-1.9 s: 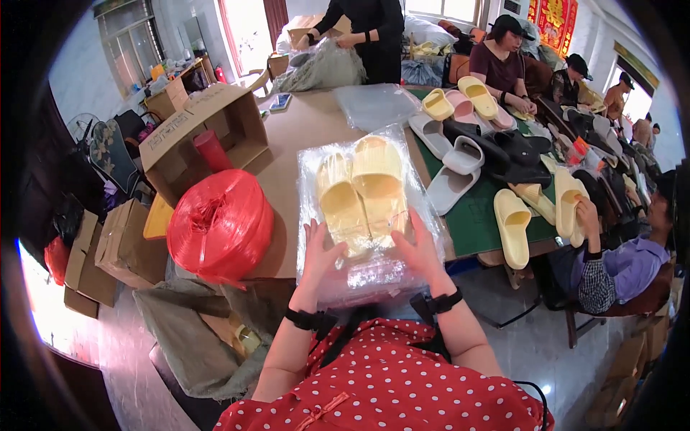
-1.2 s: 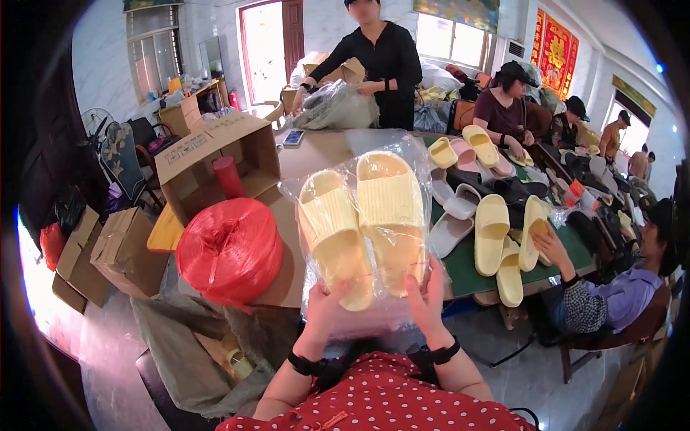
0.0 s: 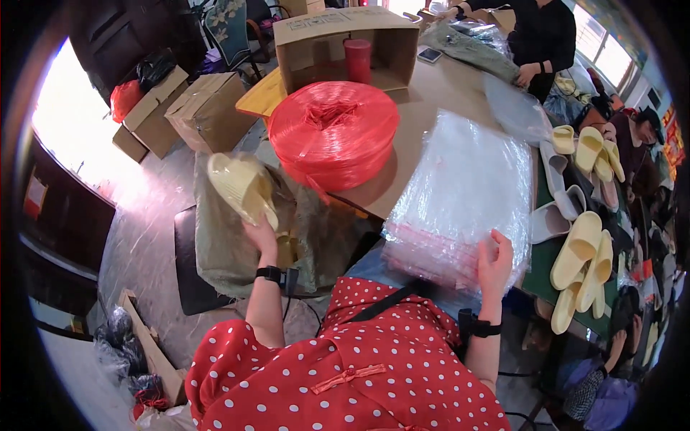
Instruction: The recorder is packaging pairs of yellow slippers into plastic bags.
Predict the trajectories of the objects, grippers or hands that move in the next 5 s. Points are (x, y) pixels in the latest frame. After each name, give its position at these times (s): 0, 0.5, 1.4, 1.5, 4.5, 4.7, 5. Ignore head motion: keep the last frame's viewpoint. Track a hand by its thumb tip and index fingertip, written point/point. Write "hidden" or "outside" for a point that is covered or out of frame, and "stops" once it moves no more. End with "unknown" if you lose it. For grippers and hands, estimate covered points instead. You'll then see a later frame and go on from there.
bagged pair of yellow slippers: (244, 189) (265, 222) hidden hidden hidden hidden hidden
pair of yellow slippers: (583, 255) (583, 255) (584, 249) (590, 246) (470, 210) stops
left hand: (257, 214)/(241, 213) (272, 225)/(271, 223) (438, 233)/(446, 211) (438, 234)/(445, 212) unknown
right hand: (481, 244)/(492, 231) (470, 242)/(477, 234) (585, 253)/(588, 259) (588, 252)/(589, 258) (472, 205)/(479, 210) (471, 204)/(478, 210) (463, 204)/(476, 209)

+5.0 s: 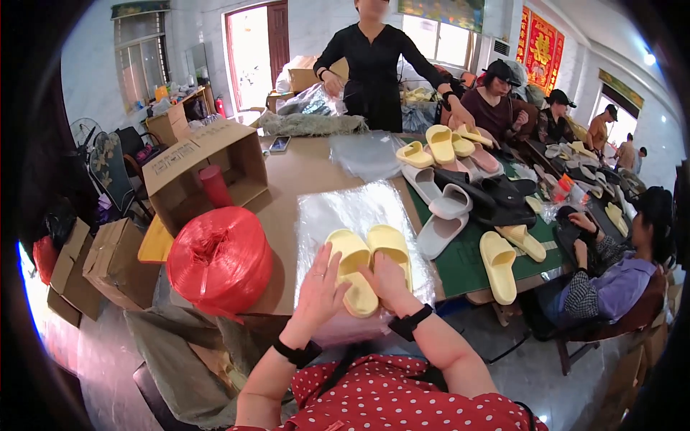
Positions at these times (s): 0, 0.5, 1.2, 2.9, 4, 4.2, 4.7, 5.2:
pair of yellow slippers: (369, 265) (383, 265) (479, 270) (413, 303) (360, 239) (355, 240) (356, 246) (356, 246)
left hand: (347, 282)/(339, 255) (351, 294)/(342, 271) (364, 296)/(363, 276) (363, 264)/(371, 257) (374, 309)/(397, 290) (360, 312)/(373, 284) (330, 288)/(320, 299) (311, 294)/(310, 301)
right hand: (361, 265)/(375, 263) (381, 259)/(390, 263) (480, 272)/(480, 269) (415, 308)/(424, 306) (350, 229)/(359, 232) (348, 240)/(356, 234) (432, 288)/(429, 290) (424, 293)/(422, 289)

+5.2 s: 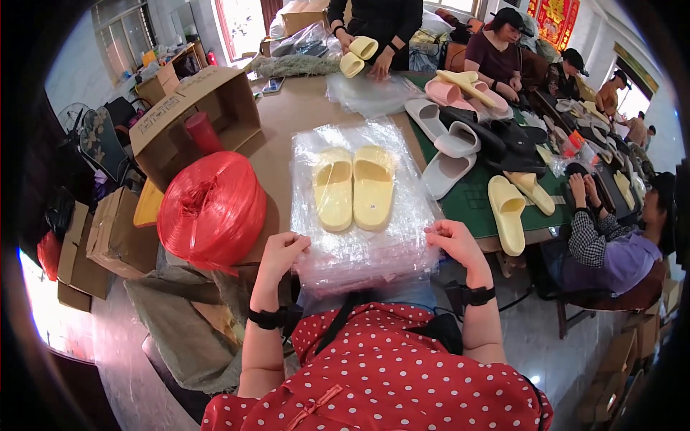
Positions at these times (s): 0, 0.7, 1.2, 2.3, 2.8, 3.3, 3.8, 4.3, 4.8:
pair of yellow slippers: (354, 189) (359, 177) (359, 184) (359, 184) (358, 183) (364, 167) (354, 159) (330, 180) (123, 290)
clear plastic bag: (361, 199) (363, 182) (359, 190) (359, 190) (358, 190) (364, 172) (349, 160) (325, 181) (121, 291)
left hand: (306, 239)/(306, 247) (297, 212)/(302, 208) (317, 225)/(311, 200) (350, 227)/(315, 201) (346, 217)/(316, 202) (347, 226)/(319, 197) (333, 229)/(325, 205) (333, 249)/(329, 221) (163, 304)/(153, 304)
right hand: (428, 237)/(425, 233) (443, 186)/(440, 189) (434, 207)/(428, 191) (391, 211)/(401, 198) (382, 211)/(398, 206) (389, 213)/(400, 197) (392, 215)/(407, 193) (373, 232)/(384, 208) (389, 226)/(399, 208)

